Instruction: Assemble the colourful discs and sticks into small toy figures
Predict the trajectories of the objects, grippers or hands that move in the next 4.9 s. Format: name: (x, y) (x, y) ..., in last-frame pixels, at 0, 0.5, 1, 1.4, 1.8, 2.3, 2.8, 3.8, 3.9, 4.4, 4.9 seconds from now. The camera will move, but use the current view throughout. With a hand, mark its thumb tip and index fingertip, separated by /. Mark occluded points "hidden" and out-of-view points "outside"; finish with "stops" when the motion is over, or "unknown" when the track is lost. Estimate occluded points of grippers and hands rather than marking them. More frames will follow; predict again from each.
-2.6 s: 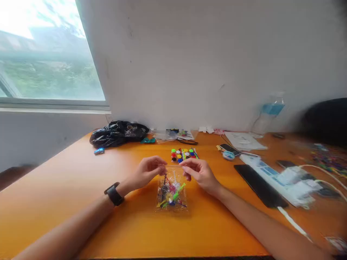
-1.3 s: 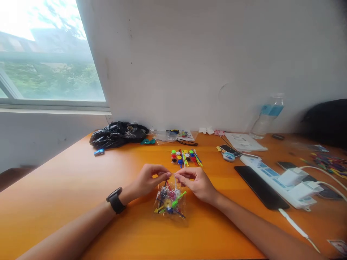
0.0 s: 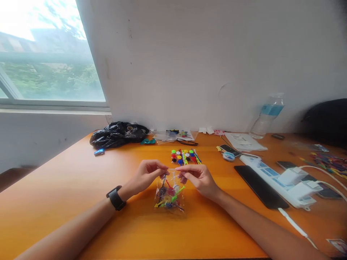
clear plastic bag of toy parts: (170, 193) (172, 197) (174, 197) (174, 192) (170, 198) (174, 196) (187, 164) (184, 134) stops
left hand: (167, 169)/(168, 171) (171, 175)/(173, 168) (171, 174)/(167, 180) (168, 171)/(165, 177) (169, 173)/(169, 171) (168, 174)/(164, 178) (161, 163)/(158, 169) (164, 170)/(167, 170) (164, 171)/(169, 168) (179, 164)/(181, 164) (181, 166)/(182, 165)
right hand: (183, 172)/(176, 171) (177, 175)/(174, 179) (180, 173)/(180, 181) (183, 170)/(182, 174) (177, 173)/(175, 179) (180, 172)/(177, 175) (193, 152)/(192, 153) (182, 167)/(186, 167) (180, 169)/(186, 170) (183, 166)/(184, 170) (192, 158)/(192, 163)

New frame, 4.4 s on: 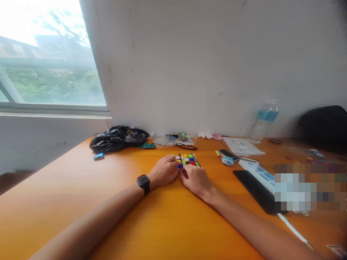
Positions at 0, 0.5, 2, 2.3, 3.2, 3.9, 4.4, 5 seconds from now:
blue disc: (179, 166) (180, 168) (176, 188) stops
blue stick: hidden hidden (181, 186) (177, 188) (173, 189) (176, 188) stops
left hand: (179, 169)/(181, 169) (181, 171)/(182, 169) (177, 192)/(177, 190) (177, 191)/(175, 191) (178, 195)/(176, 189) (165, 165)/(168, 169) (170, 174)/(175, 174) (171, 174)/(175, 175)
right hand: (183, 171)/(184, 174) (192, 163)/(192, 168) (183, 182)/(183, 182) (177, 187)/(182, 188) (178, 184)/(181, 185) (187, 162)/(191, 174) (187, 170)/(186, 171) (185, 173)/(188, 178)

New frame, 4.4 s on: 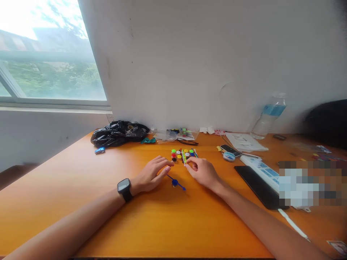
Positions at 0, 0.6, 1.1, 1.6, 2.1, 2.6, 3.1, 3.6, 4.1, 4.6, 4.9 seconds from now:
blue disc: (175, 182) (175, 182) (175, 182) (175, 182) (171, 180) (163, 175) (156, 169) (150, 164) stops
blue stick: (176, 183) (176, 183) (176, 183) (176, 183) (172, 180) (164, 173) (157, 166) (148, 163) stops
left hand: (170, 168)/(175, 168) (170, 168)/(175, 169) (171, 169)/(176, 169) (171, 169)/(177, 167) (172, 184)/(176, 183) (167, 175)/(168, 175) (153, 167)/(160, 168) (167, 178)/(175, 180) (171, 179)/(179, 171) stops
right hand: (187, 165)/(186, 166) (185, 168)/(188, 173) (184, 169)/(184, 169) (182, 166)/(179, 169) (181, 167)/(181, 167) (180, 168)/(181, 168) (182, 166)/(184, 160) (189, 157)/(187, 158) stops

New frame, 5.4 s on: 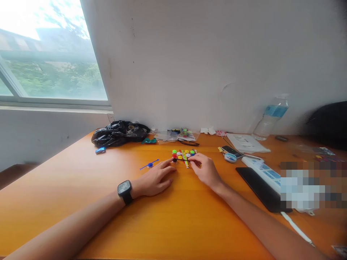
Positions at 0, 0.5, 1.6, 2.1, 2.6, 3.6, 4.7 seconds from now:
black disc: (175, 160) (174, 165) (172, 181) (174, 182) stops
black stick: (184, 160) (183, 164) (182, 175) (174, 181) stops
left hand: (170, 179)/(178, 172) (171, 180)/(175, 165) (177, 189)/(174, 183) (179, 197)/(183, 174) (177, 191)/(175, 185) (177, 192)/(177, 181) (151, 145)/(153, 153)
right hand: (192, 160)/(187, 160) (192, 162)/(188, 165) (189, 169)/(187, 171) (182, 175)/(183, 174) (179, 180)/(181, 178) (181, 167)/(183, 172) (188, 156)/(191, 170)

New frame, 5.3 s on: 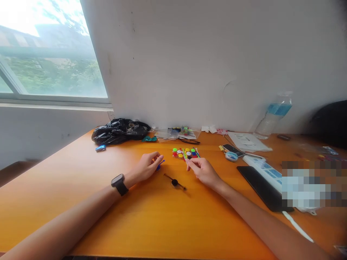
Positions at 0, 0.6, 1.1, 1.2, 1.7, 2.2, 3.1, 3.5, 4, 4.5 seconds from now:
blue disc: (158, 168) (159, 171) hidden hidden hidden (141, 161) stops
black disc: (175, 182) (175, 182) (167, 180) (162, 179) (152, 172) (142, 165) stops
black stick: (175, 182) (175, 182) (166, 180) (159, 183) (151, 174) (142, 164) stops
left hand: (165, 156)/(160, 164) (167, 159)/(164, 169) (169, 163)/(168, 168) (172, 170)/(169, 166) (154, 165)/(162, 161) (169, 171)/(175, 165) (171, 173)/(171, 165) stops
right hand: (185, 159)/(189, 172) (181, 166)/(187, 177) (178, 190)/(175, 188) (178, 192)/(175, 190) (182, 176)/(182, 177) (184, 172)/(185, 172) (184, 171)/(187, 169) (184, 170)/(186, 167) (184, 170)/(185, 166) (186, 165)/(187, 164)

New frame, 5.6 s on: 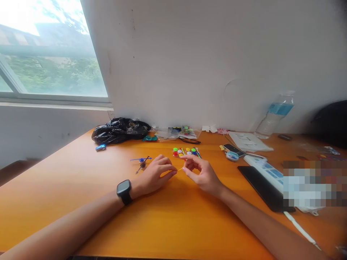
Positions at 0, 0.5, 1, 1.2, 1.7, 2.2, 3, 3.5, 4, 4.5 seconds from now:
yellow stick: (180, 170) (171, 165) (188, 149) (189, 150) (186, 159) (186, 159) (187, 160) (185, 162) (187, 170) (184, 173)
yellow disc: (181, 155) (181, 155) (181, 155) (181, 155) (181, 155) (181, 155) (181, 155) (181, 160) (180, 175) (178, 183)
left hand: (176, 172)/(178, 173) (174, 165)/(172, 170) (175, 179)/(177, 180) (174, 179)/(177, 180) (174, 179)/(177, 180) (175, 179)/(177, 180) (176, 179)/(177, 181) (173, 177)/(176, 166) (178, 185)/(181, 169) (180, 190)/(182, 175)
right hand: (183, 168)/(180, 160) (176, 184)/(171, 183) (191, 161)/(188, 162) (192, 163)/(187, 156) (194, 166)/(191, 168) (195, 166)/(194, 170) (195, 168)/(195, 172) (194, 166)/(194, 171) (195, 162)/(194, 169) (191, 165)/(190, 169)

